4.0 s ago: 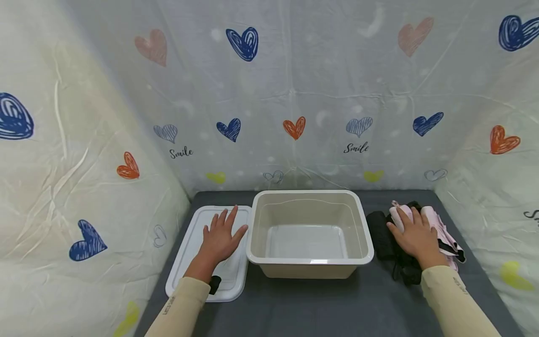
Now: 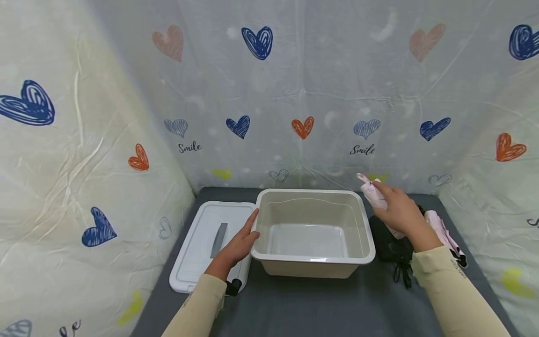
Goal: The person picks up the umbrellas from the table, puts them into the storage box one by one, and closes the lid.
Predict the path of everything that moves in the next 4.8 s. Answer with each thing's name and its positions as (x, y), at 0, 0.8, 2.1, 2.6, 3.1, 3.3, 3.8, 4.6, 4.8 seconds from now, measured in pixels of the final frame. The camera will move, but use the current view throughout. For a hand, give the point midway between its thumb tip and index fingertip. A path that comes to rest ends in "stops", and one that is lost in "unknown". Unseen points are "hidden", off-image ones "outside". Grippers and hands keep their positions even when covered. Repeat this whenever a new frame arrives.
pink folded umbrella: (384, 208) (361, 207) (327, 216) (320, 218) (312, 222) (309, 222) (300, 222) (293, 226) (292, 227)
right hand: (355, 193) (334, 194) (300, 205) (292, 207) (284, 210) (281, 211) (273, 213) (267, 217) (267, 219)

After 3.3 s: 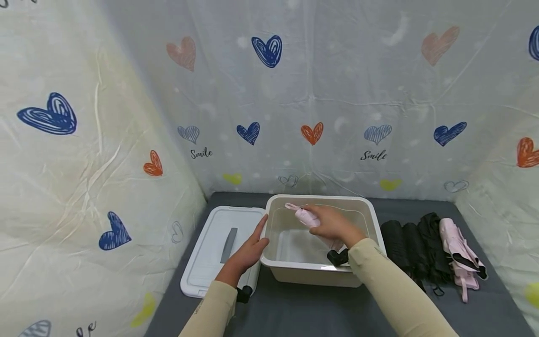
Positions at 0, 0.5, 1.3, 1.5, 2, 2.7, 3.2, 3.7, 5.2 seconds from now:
pink folded umbrella: (318, 227) (310, 227) (303, 231) (301, 232) (298, 236) (296, 239) (288, 246) stops
right hand: (291, 216) (283, 218) (277, 222) (276, 224) (273, 229) (274, 233) (272, 229) (278, 221) (325, 213)

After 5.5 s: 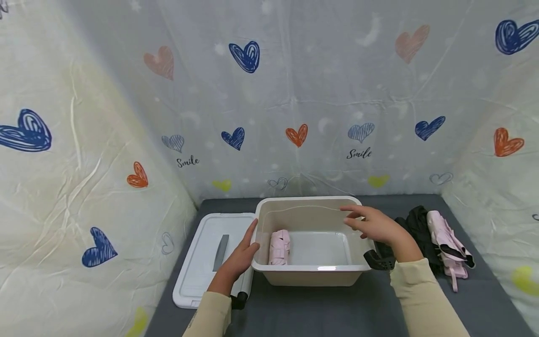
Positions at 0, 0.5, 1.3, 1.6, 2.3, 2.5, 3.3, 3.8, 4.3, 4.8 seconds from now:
black folded umbrella: (385, 244) (385, 244) (385, 244) (385, 244) (386, 243) (385, 243) (383, 245) (385, 247) (390, 241) (392, 232)
right hand: (324, 213) (342, 209) (353, 221) (354, 224) (356, 229) (356, 231) (351, 232) (355, 234) (362, 228) (364, 219)

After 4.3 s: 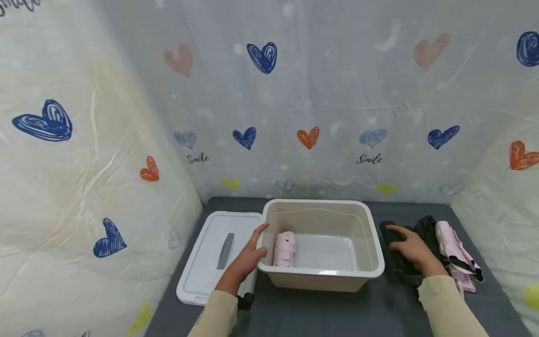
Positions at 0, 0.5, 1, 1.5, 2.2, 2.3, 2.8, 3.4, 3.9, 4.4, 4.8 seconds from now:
black folded umbrella: (398, 248) (400, 240) (400, 231) (388, 222) (359, 222) (355, 222) (336, 222) (324, 226) (318, 228) (314, 231) (311, 234)
right hand: (369, 233) (372, 224) (372, 215) (360, 210) (334, 212) (330, 212) (312, 215) (300, 220) (294, 224) (290, 228) (288, 231)

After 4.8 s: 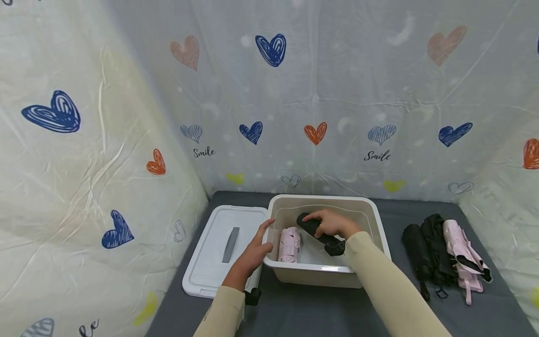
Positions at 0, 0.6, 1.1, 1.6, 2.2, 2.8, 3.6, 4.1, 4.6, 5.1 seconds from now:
black folded umbrella: (317, 230) (314, 234) (311, 241) (310, 247) stops
right hand: (293, 227) (292, 230) (288, 230) (290, 225) (297, 222) (308, 220) (326, 219) (341, 216) (358, 214) (370, 216)

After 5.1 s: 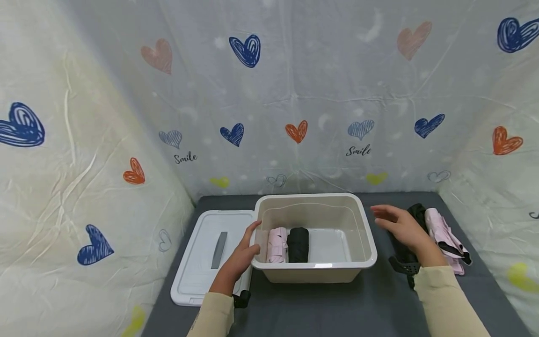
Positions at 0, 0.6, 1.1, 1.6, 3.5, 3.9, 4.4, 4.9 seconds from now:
black folded umbrella: (403, 245) (403, 245) (403, 245) (403, 245) hidden (396, 242) (397, 238) (396, 235)
right hand: (354, 211) (358, 217) (362, 221) (366, 225) unknown

